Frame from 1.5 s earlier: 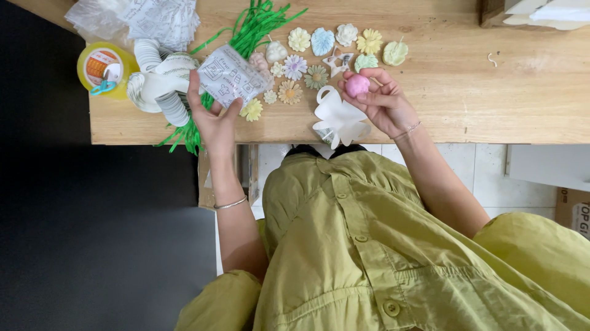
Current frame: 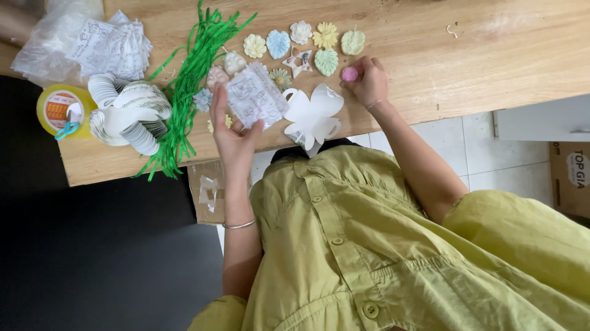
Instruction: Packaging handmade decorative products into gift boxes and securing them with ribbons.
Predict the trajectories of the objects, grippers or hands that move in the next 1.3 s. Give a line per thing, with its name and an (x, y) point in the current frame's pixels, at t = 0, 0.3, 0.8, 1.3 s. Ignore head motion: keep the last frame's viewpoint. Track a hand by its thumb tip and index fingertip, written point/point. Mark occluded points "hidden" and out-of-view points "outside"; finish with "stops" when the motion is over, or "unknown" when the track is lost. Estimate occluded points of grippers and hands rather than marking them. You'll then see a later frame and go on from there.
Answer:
stack of small printed plastic bags: (255, 97) (274, 93) (268, 117) (155, 94)
pink flower-shaped decoration: (349, 74) (345, 77) (335, 86) hidden
left hand: (261, 123)/(224, 85) (278, 121)/(243, 76) (277, 127)/(261, 118) (132, 93)/(114, 87)
right hand: (343, 84)/(355, 68) (326, 71)/(336, 55) (278, 134)/(278, 106) (281, 98)/(281, 94)

